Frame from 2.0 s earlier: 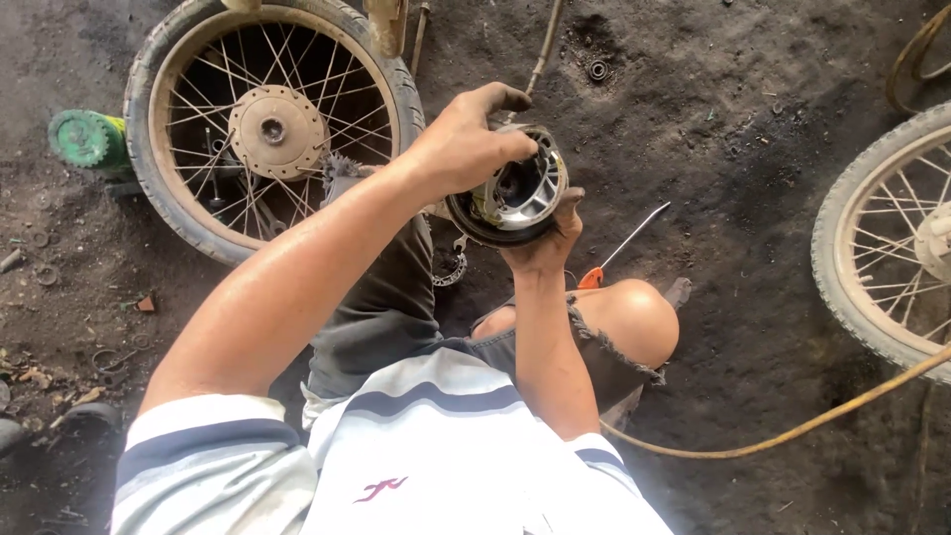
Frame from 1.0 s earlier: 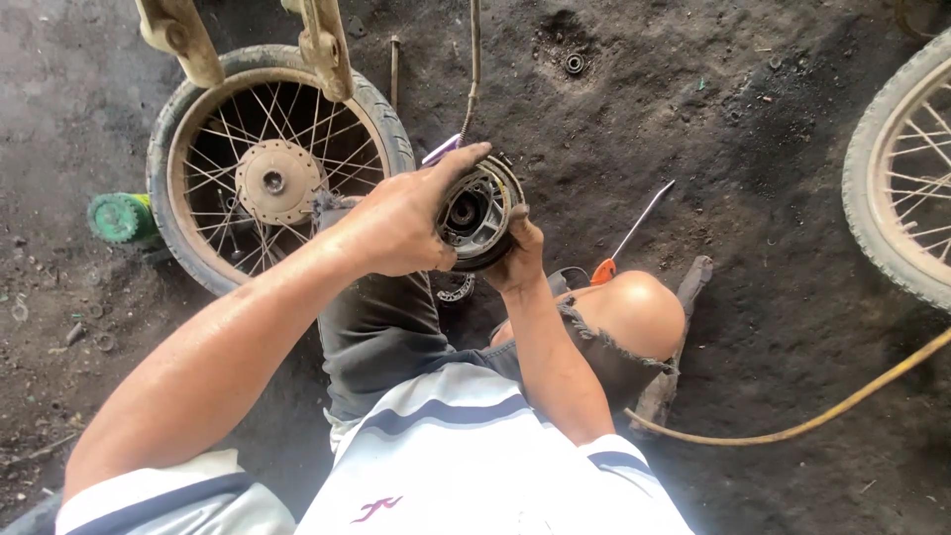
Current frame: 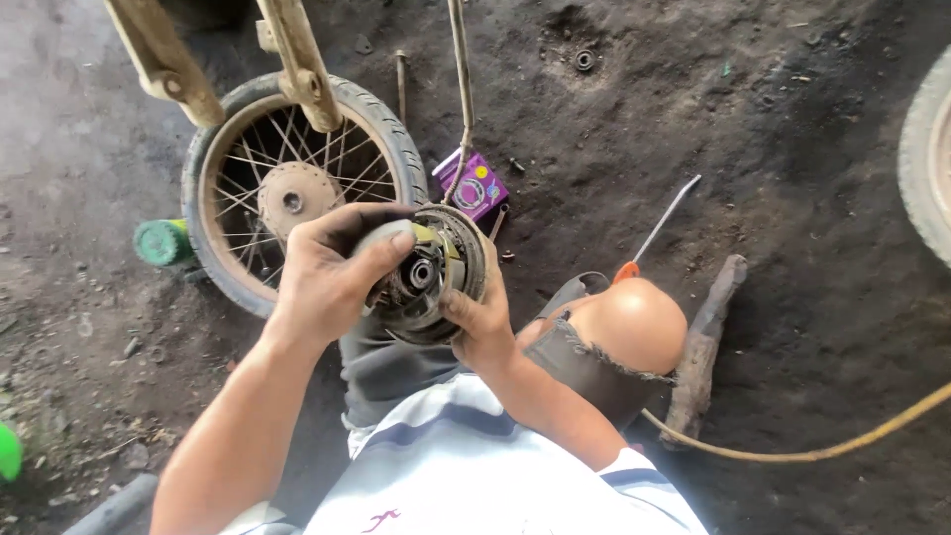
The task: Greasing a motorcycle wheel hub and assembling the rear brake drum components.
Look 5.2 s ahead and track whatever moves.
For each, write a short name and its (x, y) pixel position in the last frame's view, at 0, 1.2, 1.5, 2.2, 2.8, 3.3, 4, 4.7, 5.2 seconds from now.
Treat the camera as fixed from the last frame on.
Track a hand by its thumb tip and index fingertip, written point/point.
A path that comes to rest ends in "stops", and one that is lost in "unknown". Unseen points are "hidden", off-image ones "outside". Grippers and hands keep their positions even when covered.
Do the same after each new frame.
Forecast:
drum brake panel with shoes: (426, 273) (435, 260) (429, 260) (435, 260) (424, 267) (427, 258) (422, 248) (427, 223) (454, 174)
left hand: (417, 238)/(413, 211) (446, 197)/(427, 192) (438, 193)/(419, 197) (444, 199)/(419, 195) (425, 189)/(406, 200) (420, 180)/(410, 207) (419, 192)/(382, 217) (395, 186)/(391, 207) (414, 176)/(429, 190)
right hand: (444, 299)/(454, 232) (441, 266)/(454, 216) (450, 268)/(453, 221) (448, 262)/(451, 220) (441, 268)/(447, 231) (453, 290)/(455, 215) (481, 232)/(452, 226) (437, 245)/(472, 201) (437, 232)/(486, 193)

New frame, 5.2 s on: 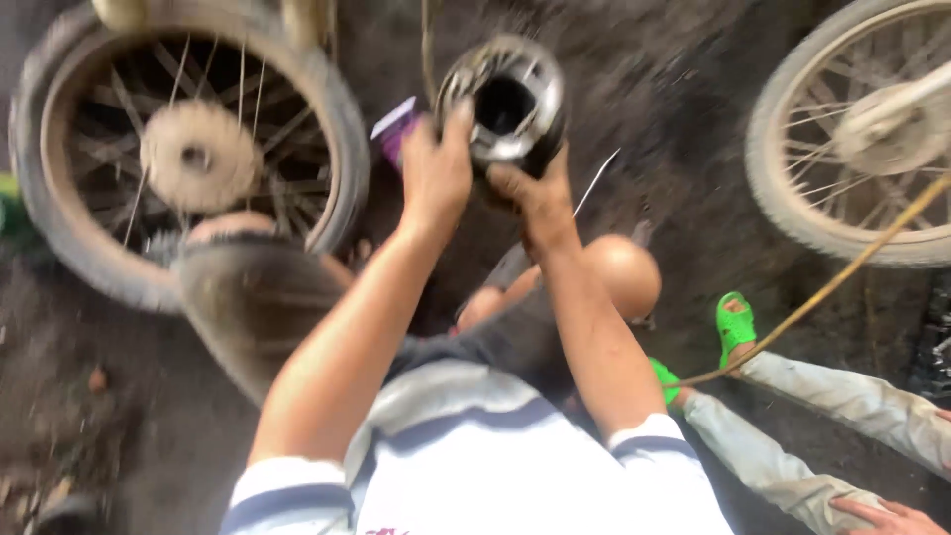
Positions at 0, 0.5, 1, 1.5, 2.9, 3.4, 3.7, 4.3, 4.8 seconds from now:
drum brake panel with shoes: (502, 107) (518, 119) (504, 114) (480, 145) (530, 126) (533, 103) (524, 97) (534, 82) (532, 98)
long axle bolt: (329, 32) (329, 32) (329, 32) (329, 32) (329, 32) (329, 32) (329, 32) (361, 72) (467, 89)
left hand: (472, 104)/(458, 126) (501, 162)/(476, 166) (486, 154)/(458, 164) (462, 168)/(432, 162) (524, 122)/(505, 139) (430, 201)/(412, 205) (366, 75)/(358, 73) (347, 89)/(342, 80) (438, 108)/(452, 72)
right hand: (484, 169)/(525, 130) (512, 165)/(549, 144) (508, 164)/(536, 126) (492, 152)/(508, 141) (505, 187)/(530, 142) (511, 176)/(532, 141) (491, 152)/(520, 128) (497, 126)/(523, 103) (512, 162)/(526, 123)

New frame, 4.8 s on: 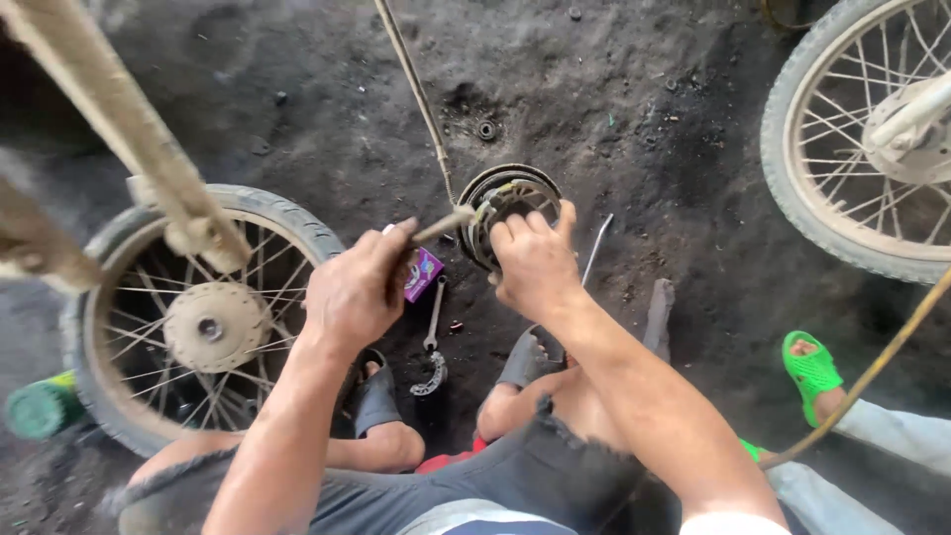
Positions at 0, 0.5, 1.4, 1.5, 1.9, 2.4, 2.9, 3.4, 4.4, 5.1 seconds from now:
drum brake panel with shoes: (508, 214) (529, 208) (488, 240) (486, 246) (460, 283) (387, 317) (408, 335) (327, 300) (411, 280) (411, 197)
detached spoked motorcycle wheel: (212, 325) (212, 325) (212, 325) (212, 325) (212, 325) (212, 325) (212, 325) (212, 325) (218, 290) (148, 313)
long axle bolt: (434, 230) (486, 206) (406, 322) stops
left hand: (402, 262)/(410, 230) (469, 258)/(489, 208) (459, 231)/(426, 199) (445, 235)/(424, 205) (424, 315)/(372, 259) (349, 331)/(326, 249) (267, 426)/(289, 410) (360, 341)/(324, 321) (228, 404)/(195, 431) (249, 429)/(228, 391)
right hand: (498, 276)/(504, 242) (506, 261)/(516, 226) (566, 210)/(577, 189) (561, 222)/(531, 209) (513, 261)/(475, 239) (457, 302)/(406, 222) (506, 294)/(376, 263) (412, 259)/(326, 207) (424, 277)/(415, 215) (454, 168)/(438, 115)

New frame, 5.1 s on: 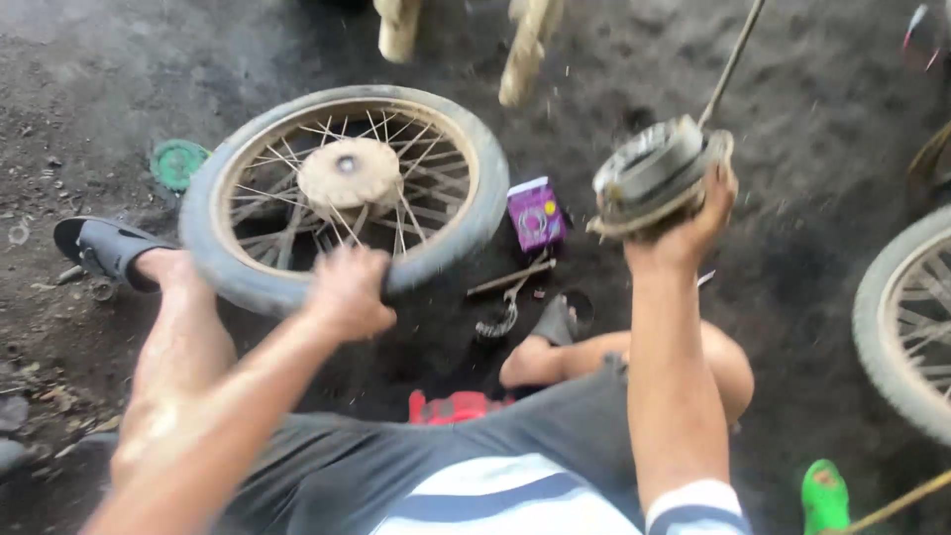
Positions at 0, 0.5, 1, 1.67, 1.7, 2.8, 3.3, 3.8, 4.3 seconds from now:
drum brake panel with shoes: (660, 180) (556, 217) (499, 213) (477, 201) (478, 200) (513, 182) (568, 170) (577, 141) (577, 141)
detached spoked motorcycle wheel: (348, 186) (282, 264) (271, 266) (410, 161) (418, 156) (421, 146) (413, 135) stops
left hand: (376, 310)/(374, 273) (207, 292)/(235, 205) (167, 324)/(160, 231) (398, 271)/(383, 170) (403, 249)/(393, 150) (418, 156)/(441, 92) (385, 136)/(396, 72) (369, 144)/(362, 76) (377, 137)/(373, 65)
right hand: (730, 166)/(715, 136) (555, 229)/(586, 170) (478, 230)/(515, 164) (491, 207)/(498, 157) (489, 206)/(496, 156) (492, 190)/(528, 148) (537, 188)/(575, 146) (467, 206)/(476, 198) (396, 212)/(397, 188)

